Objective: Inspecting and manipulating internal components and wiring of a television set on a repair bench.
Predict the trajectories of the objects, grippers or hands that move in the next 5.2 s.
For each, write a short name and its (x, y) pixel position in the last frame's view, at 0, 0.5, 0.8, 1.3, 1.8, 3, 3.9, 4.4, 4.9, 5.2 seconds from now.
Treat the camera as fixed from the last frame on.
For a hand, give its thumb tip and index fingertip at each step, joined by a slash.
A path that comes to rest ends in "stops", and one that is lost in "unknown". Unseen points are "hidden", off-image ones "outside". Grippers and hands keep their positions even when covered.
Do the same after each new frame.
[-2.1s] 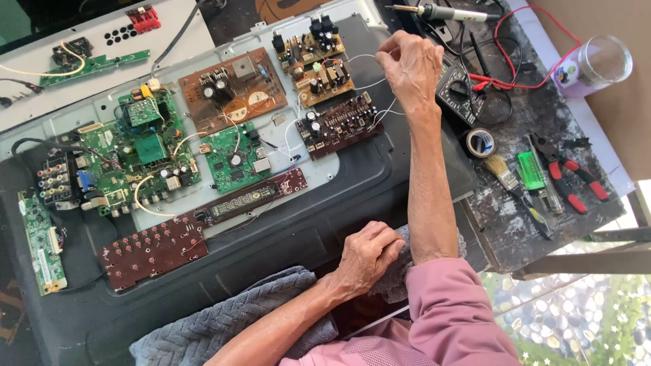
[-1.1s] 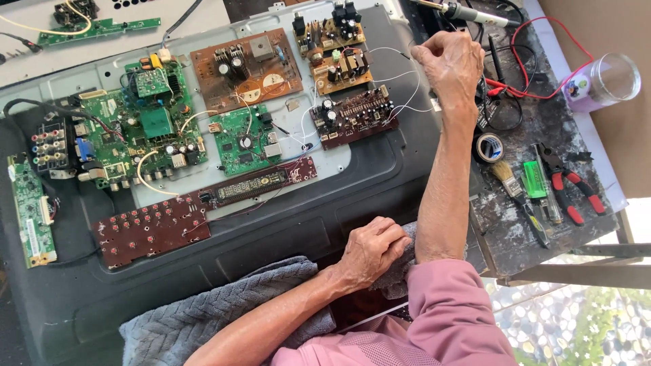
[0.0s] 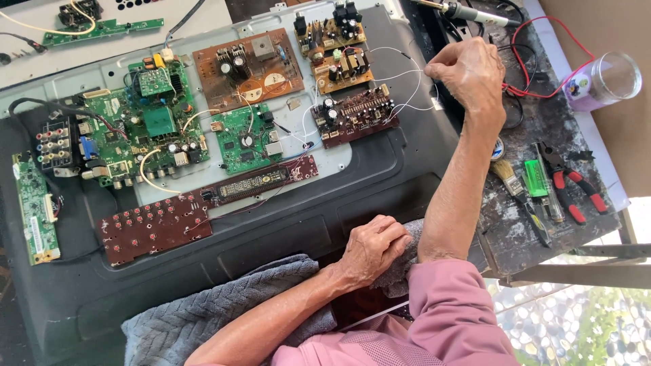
thin white wire: (403, 73) (401, 73) (397, 73) (392, 75) (391, 75) (389, 74) (397, 76) stops
right hand: (428, 71)/(430, 67) (429, 73)/(430, 70) (419, 71)/(421, 72) (405, 76)/(411, 77) (396, 78)/(410, 76) (396, 64)/(406, 66) (421, 52)/(416, 47) (418, 52)/(415, 50) (413, 53)/(411, 50) (409, 52)/(406, 51)

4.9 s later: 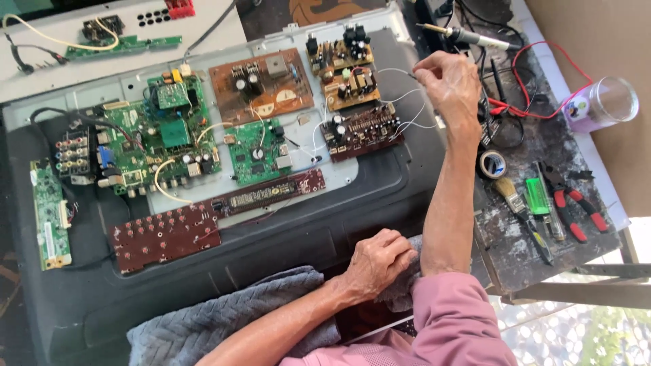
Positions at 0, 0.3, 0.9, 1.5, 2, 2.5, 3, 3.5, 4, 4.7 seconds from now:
right hand: (418, 73)/(416, 70) (415, 71)/(412, 70) (412, 73)/(409, 71) (410, 71)/(407, 69) (409, 72)/(405, 70) (409, 71)/(405, 69) (410, 69)/(403, 65) stops

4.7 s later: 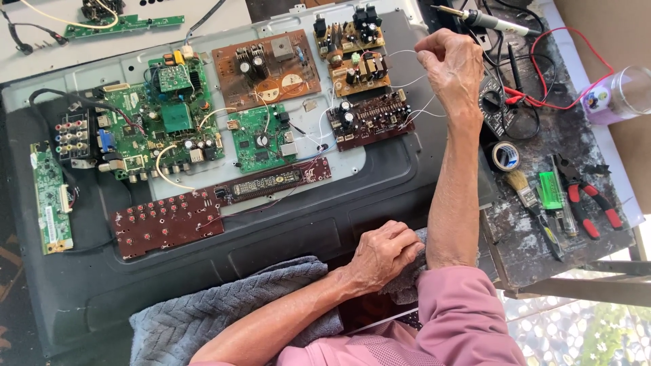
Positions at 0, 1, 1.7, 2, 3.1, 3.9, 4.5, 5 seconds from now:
thin white wire: (412, 82) (412, 82) hidden hidden hidden (390, 86) (391, 86) (387, 90)
right hand: (421, 54)/(415, 49) (419, 57)/(413, 52) (373, 76)/(365, 58) (371, 77)/(365, 60) (379, 63)/(377, 52) (390, 89)/(395, 82) (399, 81)/(400, 87) (388, 87)/(392, 87)

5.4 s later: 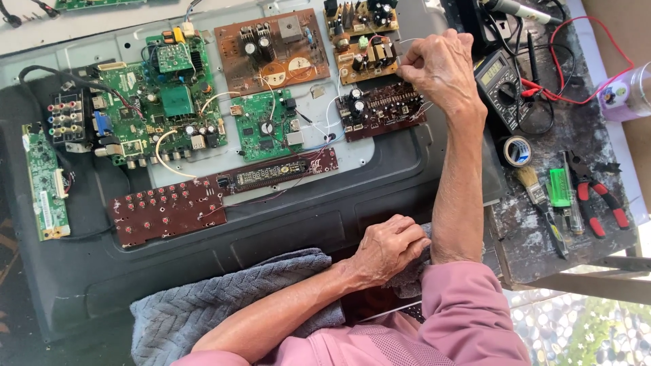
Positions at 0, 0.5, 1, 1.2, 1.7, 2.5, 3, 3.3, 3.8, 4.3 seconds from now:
right hand: (400, 72)/(406, 74) (398, 72)/(403, 73) (416, 71)/(404, 66) (406, 74)/(403, 66) (398, 67)/(403, 65) (405, 64)/(403, 65) (401, 61)/(398, 66) (402, 65)/(396, 66) (402, 71)/(398, 68) (400, 71)/(396, 67)

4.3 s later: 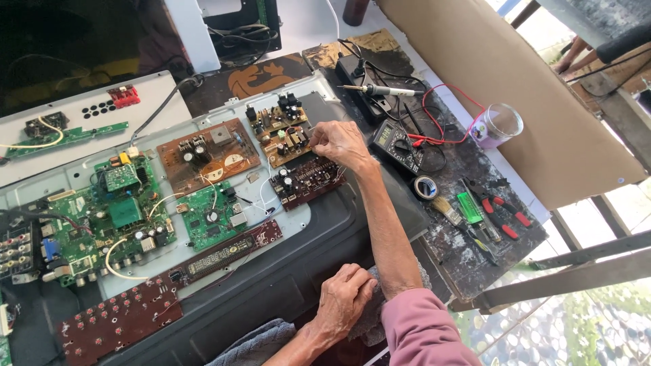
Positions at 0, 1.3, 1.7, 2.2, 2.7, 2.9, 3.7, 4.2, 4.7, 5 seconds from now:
thin white wire: (312, 150) (313, 150) (313, 150) (314, 149) (325, 145) (325, 145) (325, 145) hidden hidden hidden
right hand: (317, 149)/(313, 147) (320, 148)/(322, 150) (319, 148)/(323, 149) (315, 147)/(317, 148) (321, 127)/(322, 125) (330, 130)/(323, 128) (341, 128)/(328, 130) (302, 149)/(294, 132) (308, 143)/(298, 133) (308, 143)/(298, 133)

